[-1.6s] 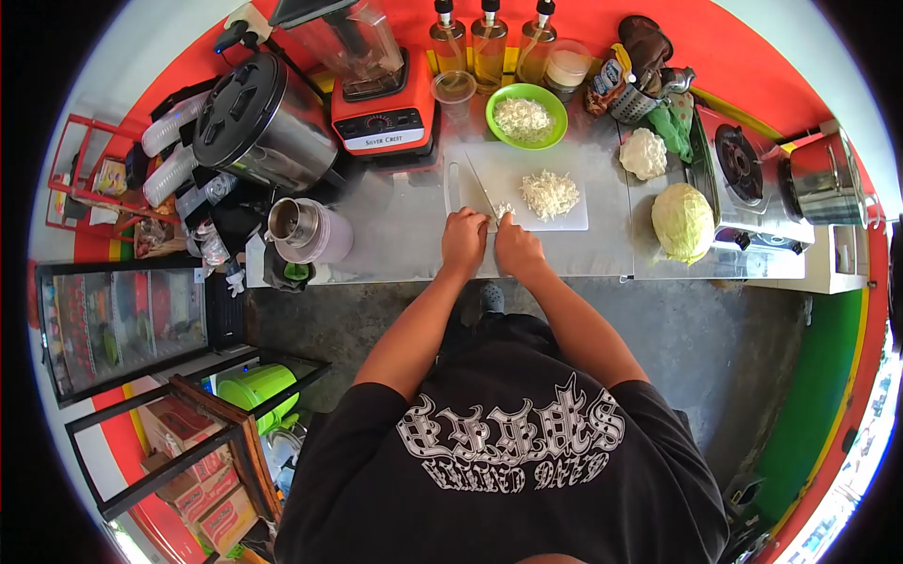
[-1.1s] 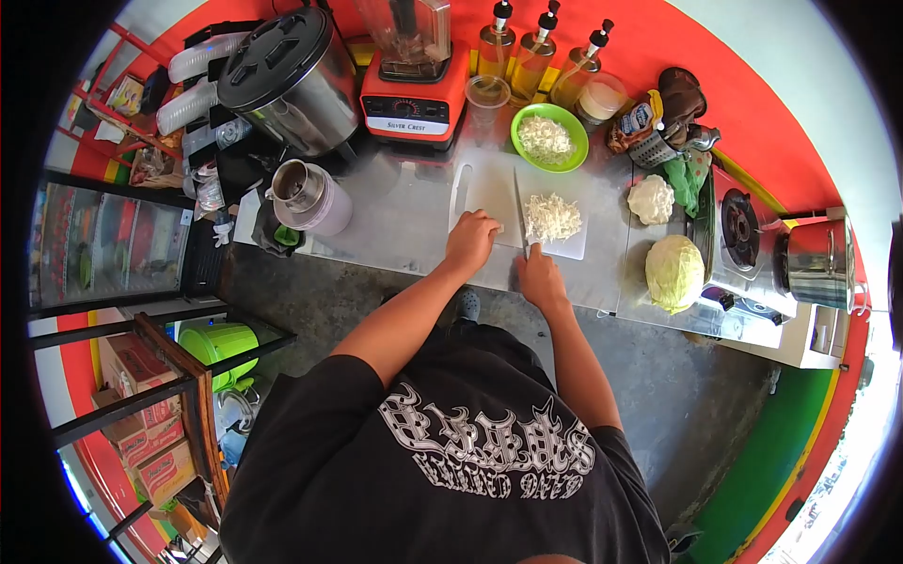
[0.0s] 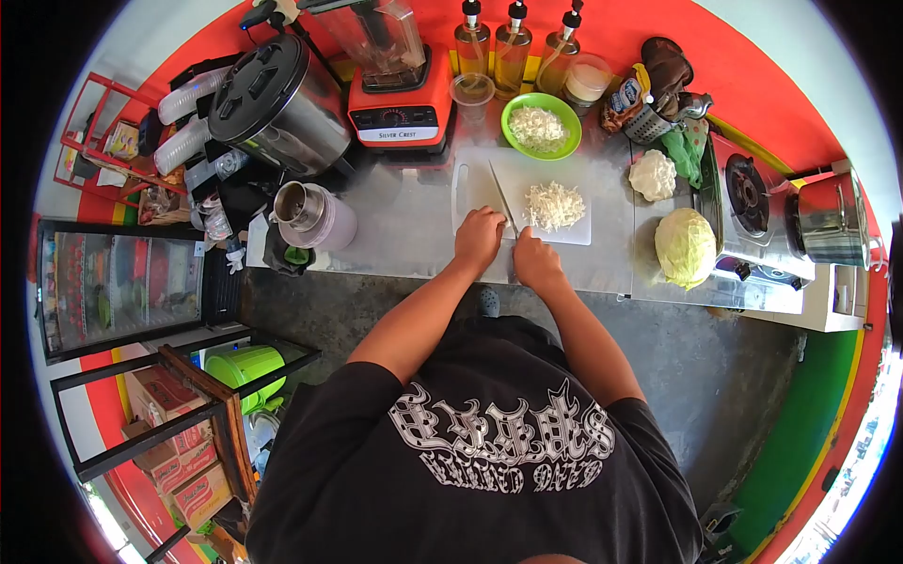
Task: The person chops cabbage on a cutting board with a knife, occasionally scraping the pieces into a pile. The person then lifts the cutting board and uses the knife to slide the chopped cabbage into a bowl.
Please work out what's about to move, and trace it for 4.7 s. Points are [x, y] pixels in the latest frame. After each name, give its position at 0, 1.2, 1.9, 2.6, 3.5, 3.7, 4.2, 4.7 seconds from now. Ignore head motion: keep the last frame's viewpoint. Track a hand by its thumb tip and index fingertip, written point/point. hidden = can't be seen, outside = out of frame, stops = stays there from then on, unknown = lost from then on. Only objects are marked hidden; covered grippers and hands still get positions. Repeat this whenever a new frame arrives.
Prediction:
kitchen knife: [504, 200] [500, 202] [498, 199] [497, 197] [525, 206] [509, 200] [501, 216] [502, 200]
right hand: [520, 246]/[528, 239] [518, 244]/[524, 240] [514, 245]/[521, 237] [512, 244]/[519, 238] [524, 250]/[539, 249] [509, 249]/[524, 247] [493, 256]/[508, 259] [505, 246]/[511, 246]

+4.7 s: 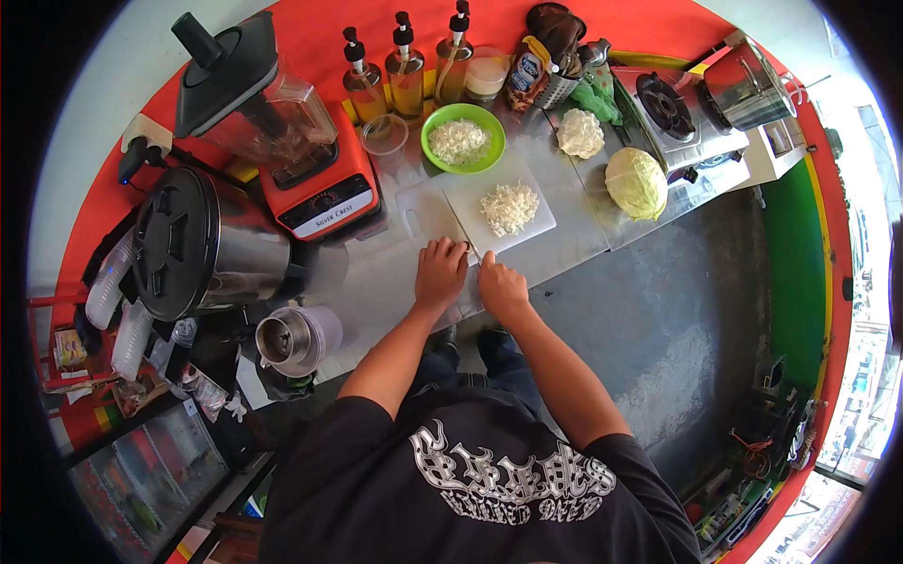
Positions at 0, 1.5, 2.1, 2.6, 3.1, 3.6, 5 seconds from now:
kitchen knife: [461, 227] [461, 238] [461, 237] [462, 238] [462, 243] [460, 244] [492, 221]
right hand: [487, 268]/[491, 265] [483, 279]/[487, 273] [484, 274]/[487, 270] [484, 279]/[487, 275] [483, 286]/[487, 281] [480, 284]/[484, 281] [504, 265]/[516, 259]

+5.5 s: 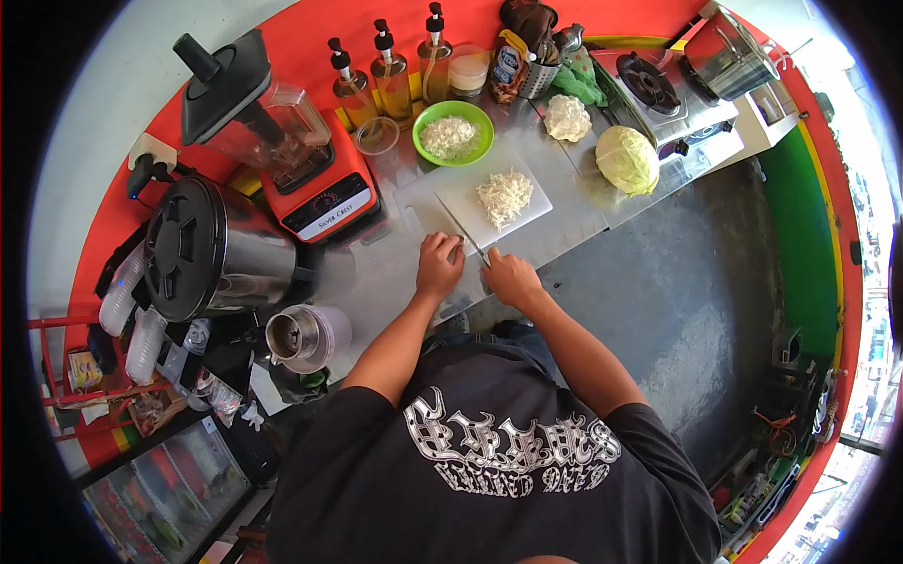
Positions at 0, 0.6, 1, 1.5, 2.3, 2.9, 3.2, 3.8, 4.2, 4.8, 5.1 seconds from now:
kitchen knife: [461, 228] [459, 229] [458, 228] [456, 226] [454, 230] [448, 224] stops

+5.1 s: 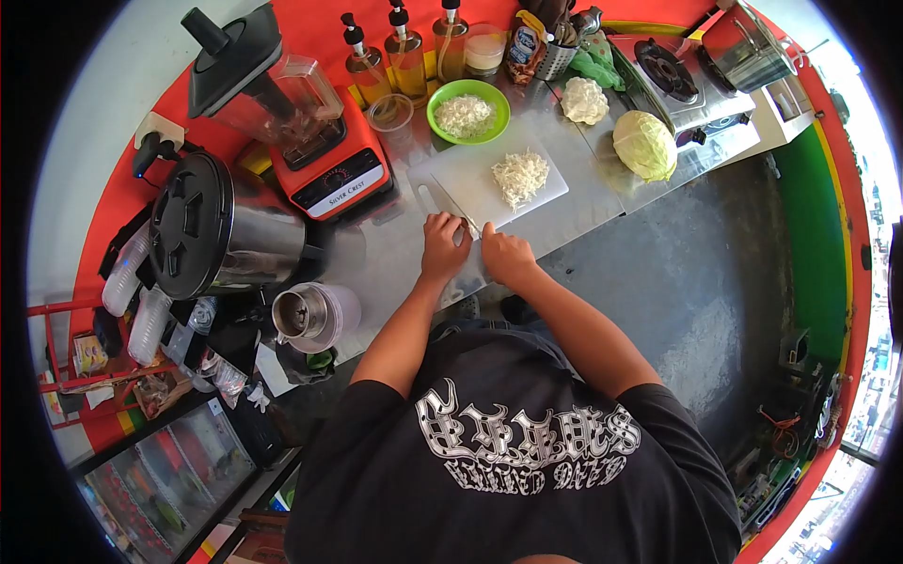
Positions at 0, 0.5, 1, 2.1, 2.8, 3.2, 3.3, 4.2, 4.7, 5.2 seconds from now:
kitchen knife: [457, 207] [459, 211] [457, 210] [472, 196] [504, 189] [521, 187] [512, 184] [559, 167] [535, 163] [533, 160]
white plastic cutting board: [485, 182] [485, 182] [485, 182] [485, 182] [485, 182] [485, 182] [485, 182] [485, 182] [479, 188] [479, 199]
left hand: [468, 229]/[464, 222] [466, 227]/[464, 221] [464, 228]/[461, 224] [459, 223]/[457, 223] [450, 229]/[449, 225] [489, 223]/[485, 193] [521, 219]/[526, 180] [499, 205]/[486, 174] [461, 233]/[420, 228] [440, 227]/[451, 234]
right hand: [494, 245]/[495, 236] [495, 248]/[497, 238] [486, 247]/[494, 239] [492, 237]/[505, 230] [526, 225]/[537, 215] [554, 203]/[557, 190] [556, 198]/[558, 185] [598, 181]/[597, 172] [570, 179]/[559, 164] [568, 183]/[565, 188]

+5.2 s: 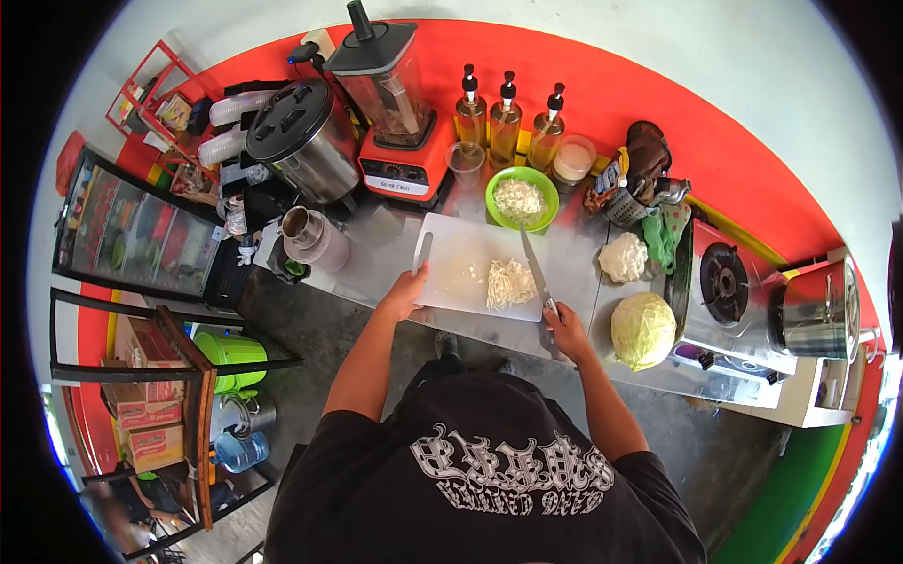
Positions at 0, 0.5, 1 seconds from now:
kitchen knife: [536, 269] [505, 260] [518, 261]
white plastic cutting board: [478, 266] [438, 280] [458, 244]
pile of chopped cabbage: [511, 282] [471, 285] [494, 238]
left hand: [428, 259]/[438, 271] [384, 303]/[395, 296] [416, 274]/[425, 266]
right hand: [546, 307]/[545, 310] [531, 299]/[532, 275] [541, 289]/[545, 282]

